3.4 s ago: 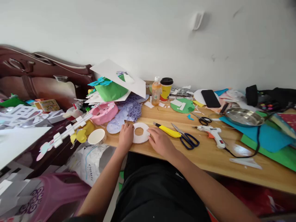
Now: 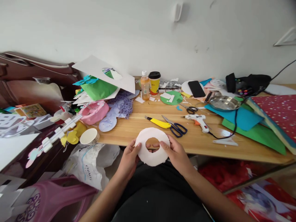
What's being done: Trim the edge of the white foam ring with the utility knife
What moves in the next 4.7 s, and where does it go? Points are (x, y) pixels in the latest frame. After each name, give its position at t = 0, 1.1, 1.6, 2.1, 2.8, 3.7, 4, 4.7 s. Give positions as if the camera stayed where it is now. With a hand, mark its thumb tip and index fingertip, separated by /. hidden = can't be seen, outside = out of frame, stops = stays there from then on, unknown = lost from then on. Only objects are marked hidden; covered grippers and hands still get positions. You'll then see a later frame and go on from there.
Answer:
white foam ring: (153, 146) (152, 147) (153, 143) (139, 155) (144, 159) (148, 170) (148, 173) (151, 176)
yellow utility knife: (159, 123) (159, 123) (159, 123) (159, 123) (160, 160) (171, 177) (171, 178) (176, 174)
left hand: (142, 142)/(143, 139) (141, 145)/(140, 140) (138, 144)/(139, 140) (132, 151)/(139, 140) (136, 148)/(146, 141) (147, 157)/(154, 147) (150, 157)/(157, 148) (154, 158)/(160, 150)
right hand: (161, 140)/(158, 134) (162, 146)/(161, 150) (161, 148)/(160, 150) (159, 130)/(160, 123) (157, 159)/(156, 157) (164, 172)/(162, 163) (163, 174)/(161, 163) (170, 181)/(163, 164)

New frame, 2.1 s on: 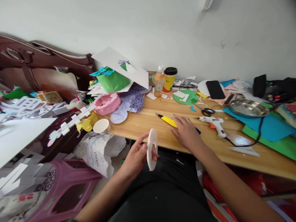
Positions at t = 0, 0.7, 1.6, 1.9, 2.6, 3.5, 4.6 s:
white foam ring: (152, 149) (156, 154) (159, 166) (159, 169) (161, 172) (163, 171) (162, 168)
yellow utility knife: (168, 121) (174, 158) (184, 177) (184, 178) (189, 175) (194, 176) (192, 177)
left hand: (146, 144)/(152, 135) (149, 143)/(157, 137) (160, 153)/(166, 144) (163, 154)/(169, 145) (166, 155)/(171, 148) (167, 156)/(173, 150) (168, 154)/(171, 148)
right hand: (171, 128)/(172, 121) (170, 156)/(168, 155) (177, 170)/(172, 161) (176, 172)/(171, 161) (182, 179)/(174, 163) (188, 180)/(178, 164) (186, 180)/(176, 164)

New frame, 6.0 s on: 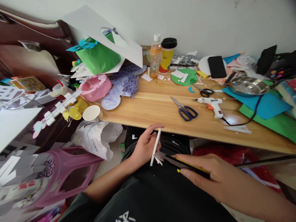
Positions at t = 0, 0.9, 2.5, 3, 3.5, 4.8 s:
white foam ring: (155, 147) (159, 145) (159, 146) (161, 146) (160, 145) (159, 142)
yellow utility knife: (184, 165) (182, 150) (183, 151) (185, 153) (186, 153) (182, 153)
left hand: (161, 133)/(163, 127) (160, 128)/(165, 125) (162, 129)/(165, 126) (165, 130)/(168, 127) (161, 126)/(166, 125) (162, 123)/(166, 123)
right hand: (181, 169)/(169, 156) (179, 151)/(170, 142) (181, 151)/(169, 142) (183, 154)/(172, 144) stops

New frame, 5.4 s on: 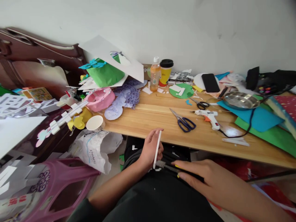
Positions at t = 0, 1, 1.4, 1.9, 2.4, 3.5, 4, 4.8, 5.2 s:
white foam ring: (157, 150) (156, 148) (155, 148) (162, 163) (162, 166) (162, 160) (159, 158) stops
yellow utility knife: (180, 171) (169, 149) (182, 150) (182, 148) (186, 154) (183, 156) (185, 161) (182, 158) (181, 160)
right hand: (181, 173)/(171, 164) (167, 154)/(164, 147) (182, 151)/(173, 145) (182, 148)/(172, 144) (186, 153)/(177, 152) (182, 154)/(174, 153) (182, 157)/(173, 157) (183, 157)/(174, 153) (182, 157)/(172, 155)

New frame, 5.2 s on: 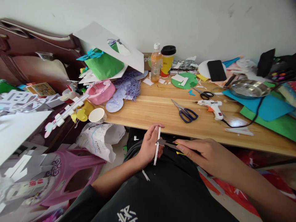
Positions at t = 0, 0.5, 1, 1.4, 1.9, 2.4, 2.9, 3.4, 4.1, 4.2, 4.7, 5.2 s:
yellow utility knife: (180, 148) (178, 149) (177, 149) (175, 150) (178, 148) (178, 147) (176, 147) (176, 150) (178, 152) (175, 152) (175, 156) (175, 150)
left hand: (159, 126)/(163, 127) (159, 126)/(164, 126) (158, 125)/(162, 126) (157, 124)/(162, 125) (160, 125)/(162, 120) (158, 124)/(164, 124) (159, 123)/(165, 124) (159, 123)/(163, 124) stops
right hand: (181, 146)/(171, 144) (179, 148)/(170, 147) (178, 148)/(169, 147) (175, 149)/(167, 150) (180, 147)/(171, 143) (180, 146)/(173, 141) (179, 146)/(171, 142) (179, 149)/(172, 146) (179, 151)/(171, 146) (179, 151)/(171, 147) (179, 155)/(170, 151) (179, 151)/(170, 145)

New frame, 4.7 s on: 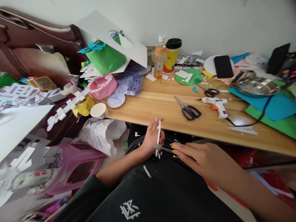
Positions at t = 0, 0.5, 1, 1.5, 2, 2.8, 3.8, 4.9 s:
yellow utility knife: (176, 152) (177, 147) (175, 147) (176, 152) (179, 147) (180, 145) (178, 147) (183, 155)
right hand: (180, 152)/(172, 147) (181, 147)/(172, 141) (180, 148)/(173, 141) (179, 153)/(173, 145) (183, 147)/(176, 139) (184, 146)/(176, 139) (181, 148)/(174, 141) (183, 157)/(175, 149)

